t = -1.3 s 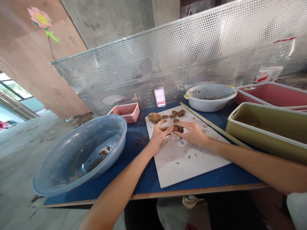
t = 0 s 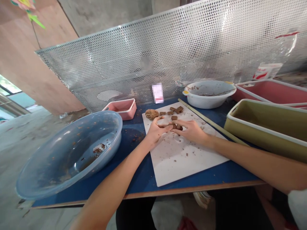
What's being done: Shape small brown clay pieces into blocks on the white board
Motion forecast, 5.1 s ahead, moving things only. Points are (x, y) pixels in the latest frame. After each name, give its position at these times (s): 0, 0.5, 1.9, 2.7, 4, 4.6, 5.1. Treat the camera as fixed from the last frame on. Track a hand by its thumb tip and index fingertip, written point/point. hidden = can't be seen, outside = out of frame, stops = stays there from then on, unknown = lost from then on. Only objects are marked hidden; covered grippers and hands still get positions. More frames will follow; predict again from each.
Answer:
small brown clay piece: (174, 127) (173, 125) (173, 126) (172, 124) (172, 123) (165, 128) (167, 128)
left hand: (174, 126)/(165, 118) (173, 124)/(165, 116) (179, 132)/(175, 124) (175, 129)/(172, 121) (173, 125)/(168, 116) (173, 123)/(172, 114) (173, 126)/(174, 119)
right hand: (171, 129)/(169, 125) (172, 125)/(178, 132) (174, 124)/(180, 132) (176, 121)/(178, 131) (173, 124)/(172, 123) (195, 114)/(195, 111) unknown

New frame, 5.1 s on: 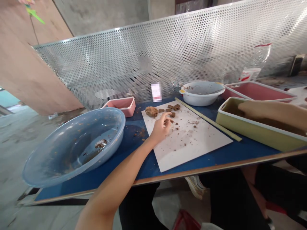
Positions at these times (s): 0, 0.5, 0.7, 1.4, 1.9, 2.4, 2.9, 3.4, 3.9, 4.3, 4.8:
left hand: (172, 120)/(173, 114) (171, 117)/(170, 114) (169, 114)/(170, 115) (169, 116)/(164, 114) (171, 117)/(164, 113) (172, 117)/(164, 112) (172, 117)/(165, 113) (172, 117)/(165, 113) (167, 114)/(165, 114) (175, 121)/(170, 116) (176, 122)/(172, 117)

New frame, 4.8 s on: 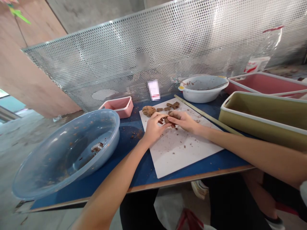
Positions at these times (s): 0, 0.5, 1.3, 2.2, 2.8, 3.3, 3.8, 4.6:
right hand: (167, 118)/(169, 122) (167, 120)/(171, 125) (169, 121)/(172, 126) (165, 125)/(170, 127) (168, 122)/(171, 122) (169, 129)/(167, 122) (169, 128)/(168, 123) (170, 126)/(168, 123)

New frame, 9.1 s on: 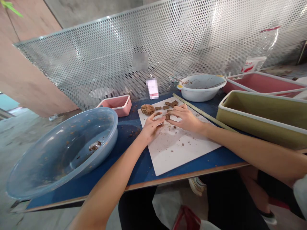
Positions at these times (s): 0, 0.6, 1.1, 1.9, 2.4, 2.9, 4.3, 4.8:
left hand: (168, 117)/(162, 113) (166, 116)/(161, 112) (169, 117)/(164, 112) (168, 116)/(164, 111) (168, 117)/(165, 112) (173, 121)/(167, 112) (171, 118)/(166, 114) (169, 117)/(166, 112)
right hand: (167, 119)/(167, 117) (166, 117)/(167, 117) (167, 119)/(166, 116) (167, 120)/(164, 114) (168, 118)/(166, 119) (167, 114)/(173, 119) (166, 116)/(167, 119) (167, 114)/(165, 114)

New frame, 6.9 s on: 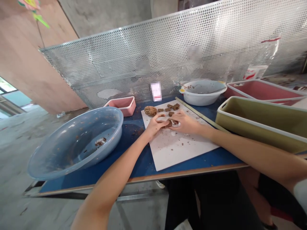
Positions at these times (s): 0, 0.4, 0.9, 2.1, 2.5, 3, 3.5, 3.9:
left hand: (171, 121)/(166, 116) (171, 123)/(167, 118) (169, 123)/(165, 119) (170, 124)/(168, 120) (171, 127)/(168, 121) (171, 127)/(167, 120) (171, 125)/(171, 127) (170, 125)/(171, 126)

